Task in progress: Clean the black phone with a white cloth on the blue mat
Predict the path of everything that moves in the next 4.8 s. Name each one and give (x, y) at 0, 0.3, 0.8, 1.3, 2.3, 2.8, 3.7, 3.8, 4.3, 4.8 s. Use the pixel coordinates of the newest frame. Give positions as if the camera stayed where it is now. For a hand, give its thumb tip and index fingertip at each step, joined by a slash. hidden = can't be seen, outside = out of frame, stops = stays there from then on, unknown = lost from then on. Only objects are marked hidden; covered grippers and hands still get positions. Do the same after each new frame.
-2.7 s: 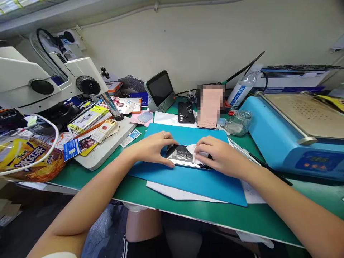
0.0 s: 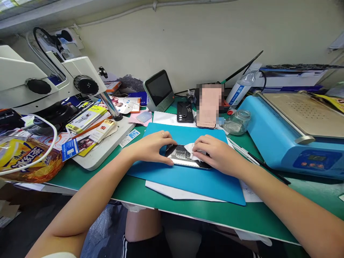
black phone: (186, 156) (186, 156) (184, 156) (184, 156) (181, 155) (184, 156) (184, 156) (183, 156) (183, 156) (171, 151)
white cloth: (192, 150) (192, 151) (190, 160) (187, 153) (185, 162) (194, 157) (191, 165) (190, 156) (192, 162) (178, 156)
right hand: (193, 154)/(191, 157) (193, 154)/(192, 157) (191, 160)/(187, 160) (191, 157)/(189, 158) (188, 174)/(186, 165) (190, 162)/(192, 161) (189, 166)/(189, 164) (190, 162)/(190, 160) (191, 158)/(188, 161) (184, 176)/(175, 160)

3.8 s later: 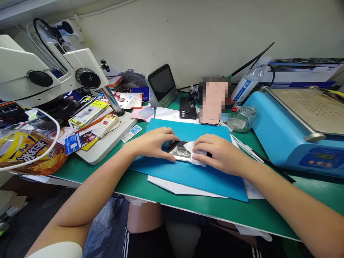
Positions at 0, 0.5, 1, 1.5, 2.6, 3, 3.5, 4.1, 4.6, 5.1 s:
black phone: (186, 152) (186, 152) (174, 147) (181, 155) (187, 153) (186, 152) (186, 152) (186, 152) (186, 152) (191, 153)
white cloth: (193, 152) (195, 158) (181, 152) (183, 150) (189, 149) (191, 150) (191, 149) (191, 148) (191, 148) (197, 139)
right hand: (193, 158)/(193, 157) (194, 154)/(191, 157) (187, 171)/(178, 156) (184, 169)/(175, 153) (195, 154)/(191, 153) (193, 162)/(187, 152) (193, 161)/(187, 149) (194, 160)/(187, 150) (192, 160)/(187, 149) (202, 140)/(199, 142)

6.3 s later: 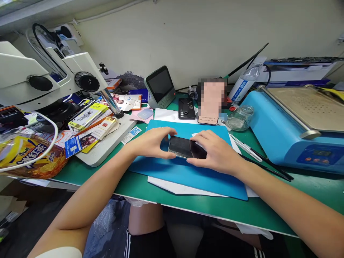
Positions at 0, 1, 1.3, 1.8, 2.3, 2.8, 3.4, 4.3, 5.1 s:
black phone: (189, 148) (194, 153) (194, 154) (195, 155) (194, 155) (194, 155) (195, 156) (193, 151) (199, 167)
clear glass screen protector: hidden hidden hidden hidden hidden hidden hidden (227, 130) (189, 133)
left hand: (175, 157)/(178, 136) (192, 177)/(196, 130) (192, 178)/(198, 132) (193, 182)/(199, 133) (193, 181)/(199, 135) (192, 182)/(197, 135) (193, 180)/(200, 137) (179, 162)/(183, 133) (178, 176)/(188, 154)
right hand: (188, 159)/(189, 144) (186, 170)/(184, 137) (186, 171)/(186, 138) (187, 173)/(187, 138) (187, 173)/(188, 139) (187, 172)/(186, 138) (188, 172)/(188, 139) (211, 144)/(228, 105) (191, 139)/(199, 122)

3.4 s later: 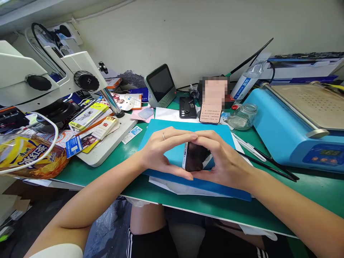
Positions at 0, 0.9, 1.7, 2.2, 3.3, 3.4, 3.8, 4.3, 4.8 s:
black phone: (197, 156) (195, 150) (201, 167) (201, 167) (189, 160) (187, 161) (198, 156) (196, 157) (182, 162)
white cloth: (205, 140) (205, 140) (205, 140) (204, 141) (192, 153) (190, 153) (190, 153) stops
clear glass screen protector: hidden (231, 129) (191, 133) (186, 137) stops
left hand: (195, 181)/(202, 136) (181, 162)/(184, 132) (180, 176)/(190, 153) (180, 174)/(189, 152) (184, 174)/(193, 150) (184, 173)/(192, 150) (183, 176)/(195, 150) (189, 183)/(195, 148) (190, 172)/(193, 147)
right hand: (189, 173)/(190, 139) (213, 144)/(231, 103) (192, 139)/(200, 121) (206, 140)/(202, 124) (194, 167)/(188, 165) (194, 171)/(188, 169) (186, 197)/(170, 165) (183, 200)/(167, 169) (188, 176)/(184, 167)

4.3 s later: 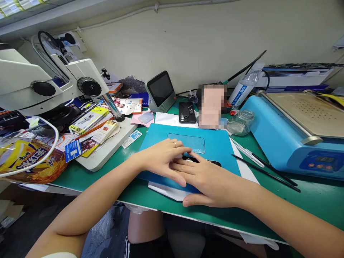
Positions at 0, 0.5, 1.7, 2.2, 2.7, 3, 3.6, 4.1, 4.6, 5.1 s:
black phone: (196, 162) (182, 168) (179, 171) (179, 171) (178, 172) (195, 163) (178, 172) (186, 170) (185, 170) (185, 161)
white cloth: (188, 160) (188, 161) (185, 162) (186, 167) (185, 168) (178, 180) (185, 170) (193, 166) (191, 167) (199, 166)
left hand: (188, 189)/(194, 153) (189, 178)/(192, 152) (186, 165)/(192, 151) (186, 163)/(192, 150) (186, 163)/(192, 150) (186, 163)/(192, 150) (186, 162)/(192, 150) (188, 186)/(194, 152) (182, 179)/(194, 150) (174, 170)/(182, 148)
right hand: (182, 206)/(166, 174) (187, 182)/(184, 172) (183, 181)/(184, 177) (184, 187)/(181, 176) (182, 186)/(179, 175) (183, 210)/(174, 184) (184, 188)/(182, 179) (191, 172)/(188, 170) (192, 171)/(188, 168) (198, 163)/(192, 160)

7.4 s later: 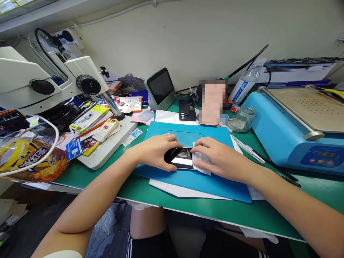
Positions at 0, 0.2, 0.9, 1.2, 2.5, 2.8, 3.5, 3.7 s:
white cloth: (201, 162) (202, 160) (202, 152) (200, 154) (192, 160) (195, 164) (199, 166) (193, 169)
right hand: (194, 162)/(190, 154) (195, 159)/(193, 151) (199, 149)/(196, 150) (199, 151)/(194, 150) (192, 175)/(188, 167) (192, 174)/(187, 165) (193, 173)/(187, 167) (192, 175)/(186, 169)

